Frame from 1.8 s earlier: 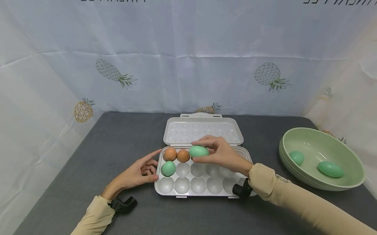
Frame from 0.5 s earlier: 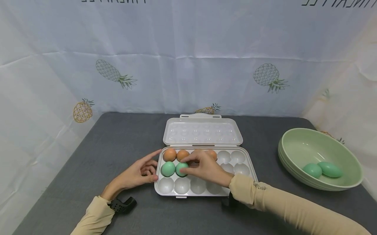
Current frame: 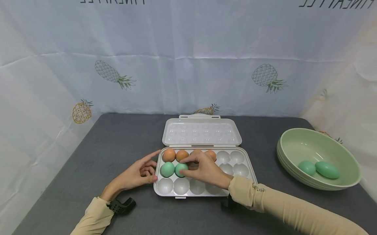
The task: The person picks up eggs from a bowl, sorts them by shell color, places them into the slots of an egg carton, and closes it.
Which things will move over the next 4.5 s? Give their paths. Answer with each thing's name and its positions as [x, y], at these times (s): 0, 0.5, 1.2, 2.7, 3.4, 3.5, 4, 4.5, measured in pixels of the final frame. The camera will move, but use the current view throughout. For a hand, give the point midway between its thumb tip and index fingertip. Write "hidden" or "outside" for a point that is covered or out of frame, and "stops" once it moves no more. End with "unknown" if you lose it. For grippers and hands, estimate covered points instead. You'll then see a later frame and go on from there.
green egg: [307, 168] [307, 168] [307, 168] [307, 168] [307, 168] [307, 168] [316, 171] [309, 164]
right hand: [179, 171] [188, 157] [239, 139] [314, 153] [304, 168] [304, 170] [304, 173] [298, 162]

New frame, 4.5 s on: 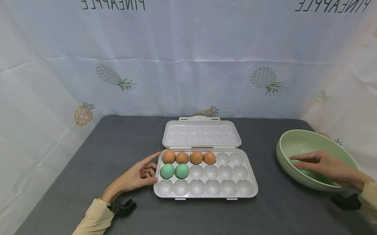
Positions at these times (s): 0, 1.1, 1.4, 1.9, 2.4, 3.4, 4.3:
green egg: [300, 163] [262, 148] [247, 147] [222, 150] [196, 155] [195, 170] [197, 171]
right hand: [297, 163] [258, 147] [241, 148] [217, 150] [191, 152] [190, 173] [191, 173]

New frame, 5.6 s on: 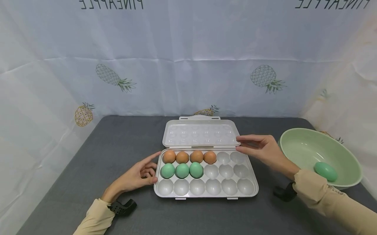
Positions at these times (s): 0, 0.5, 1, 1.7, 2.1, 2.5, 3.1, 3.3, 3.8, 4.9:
green egg: [326, 172] [326, 172] [326, 172] [326, 172] [326, 172] [326, 172] [326, 172] [321, 176] [313, 172] [304, 153]
right hand: [240, 145] [279, 134] [304, 133] [312, 144] [317, 150] [320, 160] [315, 174] [312, 176] [310, 173] [304, 153]

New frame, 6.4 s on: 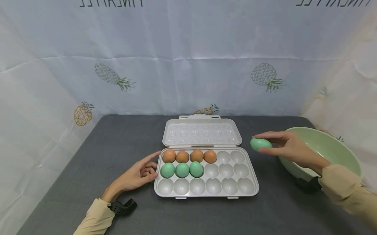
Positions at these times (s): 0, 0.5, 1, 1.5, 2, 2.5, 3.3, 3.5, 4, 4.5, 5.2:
green egg: [261, 145] [245, 145] [221, 150] [215, 159] [212, 170] [212, 170] [212, 170] [212, 170] [212, 170] [212, 170] hidden
white egg carton lid: [202, 132] [202, 132] [202, 132] [202, 132] [202, 132] [202, 132] [202, 132] [202, 131] [204, 124] [206, 139] [206, 170]
right hand: [260, 146] [242, 147] [219, 152] [211, 161] [210, 174] [210, 172] [245, 146] [243, 145] [246, 145] [247, 152] [235, 173]

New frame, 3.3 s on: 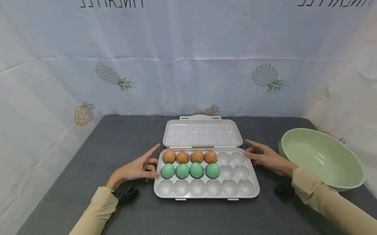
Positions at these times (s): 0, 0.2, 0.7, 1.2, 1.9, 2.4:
white egg carton lid: [203, 133] [203, 132] [204, 125] [207, 139] [206, 171] [206, 172]
left hand: [158, 160] [159, 159] [158, 157] [156, 160] [172, 184] [188, 191]
right hand: [246, 147] [243, 146] [246, 146] [248, 153] [236, 174] [225, 189]

